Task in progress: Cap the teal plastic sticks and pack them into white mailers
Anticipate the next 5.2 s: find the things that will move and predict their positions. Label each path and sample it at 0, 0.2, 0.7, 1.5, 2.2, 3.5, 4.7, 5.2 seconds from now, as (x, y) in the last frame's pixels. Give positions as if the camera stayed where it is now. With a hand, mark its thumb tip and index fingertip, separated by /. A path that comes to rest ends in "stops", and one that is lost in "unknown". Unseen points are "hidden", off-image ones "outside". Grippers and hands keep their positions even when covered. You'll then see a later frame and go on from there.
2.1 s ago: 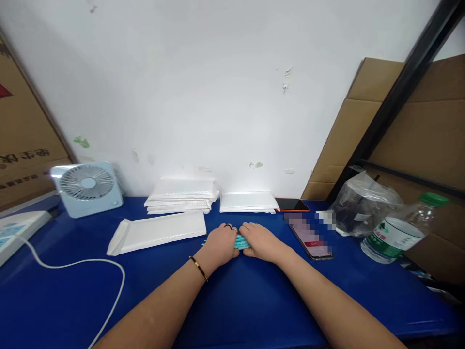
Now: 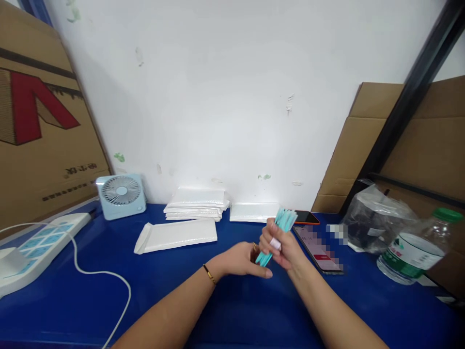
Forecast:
bunch of teal plastic sticks: (276, 236) (289, 226) (282, 230) (280, 229) (271, 221) hidden hidden hidden
white padded mailer: (177, 235) (176, 235) (199, 262) (233, 252) (229, 252) (238, 296) (255, 206) (259, 207)
left hand: (271, 277)/(263, 268) (234, 245)/(224, 220) (223, 280)/(207, 284) (228, 268)/(238, 235) (257, 242)/(257, 228) outside unknown
right hand: (271, 226)/(275, 236) (279, 215)/(283, 225) (271, 220)/(276, 230) (284, 213)/(283, 227) (258, 224)/(256, 207) outside (277, 204)/(280, 203) (217, 191)/(221, 191)

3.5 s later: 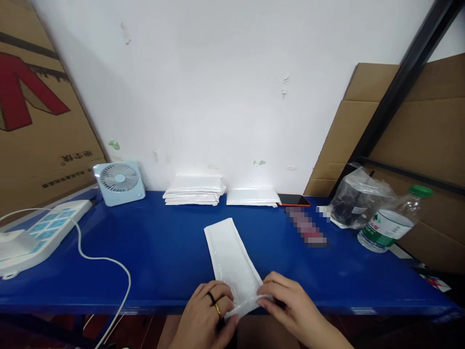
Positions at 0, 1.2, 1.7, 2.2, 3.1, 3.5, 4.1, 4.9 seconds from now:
white padded mailer: (232, 264) (249, 191) (253, 191) stops
white padded mailer: (195, 182) (195, 182) (193, 181) (190, 226) (216, 188) (188, 183) (202, 192) (172, 230)
bunch of teal plastic sticks: hidden hidden hidden hidden (251, 222) (244, 216) (241, 227) (244, 238)
right hand: (265, 303)/(259, 303) (270, 188)/(273, 188) (213, 178)/(217, 178) (219, 242)/(216, 246) (246, 211)/(240, 216) (245, 208)/(249, 218) (250, 212)/(252, 222) (251, 218)/(250, 222)

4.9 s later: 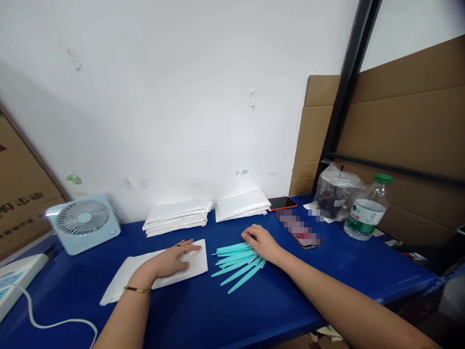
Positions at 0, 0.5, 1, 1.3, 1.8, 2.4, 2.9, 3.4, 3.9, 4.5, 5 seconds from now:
left hand: (189, 265)/(199, 248) (231, 252)/(227, 248) (230, 237)/(227, 244) (223, 235)/(222, 239) (230, 242)/(228, 242) (230, 245)/(227, 245) (221, 239)/(219, 238) (225, 243)/(223, 244) (233, 255)/(229, 256) (226, 241)/(225, 244) (234, 247)/(229, 248)
right hand: (244, 234)/(243, 237) (255, 243)/(253, 238) (250, 233)/(250, 232) (252, 227)/(253, 227) (254, 239)/(254, 238) (255, 245)/(254, 242) (255, 229)/(254, 229) (243, 242)/(246, 241) (250, 246)/(250, 244) (246, 243)/(246, 239) (255, 251)/(254, 244)

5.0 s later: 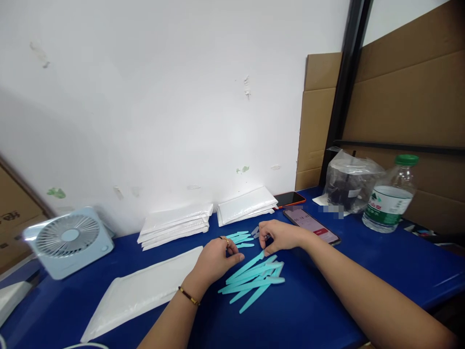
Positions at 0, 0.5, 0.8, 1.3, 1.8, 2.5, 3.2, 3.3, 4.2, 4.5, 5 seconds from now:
left hand: (241, 256)/(236, 256) (226, 251)/(224, 251) (248, 268)/(241, 265) (228, 247)/(225, 247) (244, 269)/(240, 271) (247, 278)/(241, 276) (234, 257)/(231, 255) (241, 261)/(236, 264) (254, 290)/(247, 284) (240, 265)/(234, 269) (234, 254)/(230, 257)
right hand: (267, 258)/(264, 249) (264, 240)/(266, 237) (277, 272)/(273, 262) (266, 243)/(266, 238) (269, 261)/(270, 258) (269, 271)/(267, 266) (271, 254)/(268, 249) (275, 269)/(270, 261) (280, 278)/(276, 267) (281, 277)/(279, 268) (262, 242)/(264, 241)

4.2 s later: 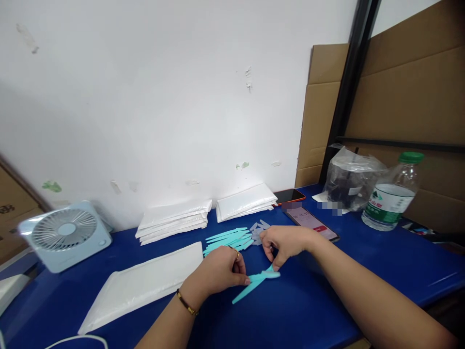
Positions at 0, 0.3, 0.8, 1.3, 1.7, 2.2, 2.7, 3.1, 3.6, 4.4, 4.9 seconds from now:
bunch of teal plastic sticks: (231, 240) (231, 240) (231, 240) (231, 240) (234, 244) (246, 261) (242, 271) stops
bunch of clear plastic caps: (258, 231) (258, 231) (258, 231) (258, 231) (262, 236) (272, 246) (275, 250) stops
left hand: (252, 286)/(245, 280) (238, 261)/(232, 264) (233, 250)/(229, 252) (244, 263)/(243, 263) (239, 252)/(234, 229) (267, 289)/(255, 248) (243, 253)/(232, 234) (246, 254)/(237, 233) (233, 253)/(232, 252) (230, 240)/(232, 243) (236, 254)/(235, 256)
right hand: (278, 274)/(274, 264) (279, 273)/(277, 264) (261, 238)/(263, 238) (267, 261)/(265, 255) (266, 226)/(261, 221) (276, 230)/(258, 234) (267, 234)/(253, 229) (263, 237)/(246, 231) (271, 222)/(269, 226) (253, 235)/(250, 234) (263, 238)/(259, 236)

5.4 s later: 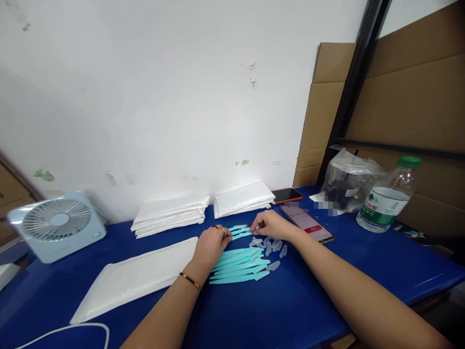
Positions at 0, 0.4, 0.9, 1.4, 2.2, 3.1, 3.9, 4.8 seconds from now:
left hand: (229, 238)/(231, 239) (234, 239)/(233, 237) (233, 254)/(235, 258) (230, 248)/(231, 249) (237, 250)/(236, 250) (229, 253)/(225, 255) (227, 249)/(223, 251) (239, 250)/(238, 245)
right hand: (255, 234)/(252, 232) (253, 236)/(249, 234) (266, 235)/(263, 237) (265, 242)/(263, 241) (270, 227)/(265, 227) (259, 239)/(254, 235) (256, 240)/(253, 238) (256, 233)/(253, 235)

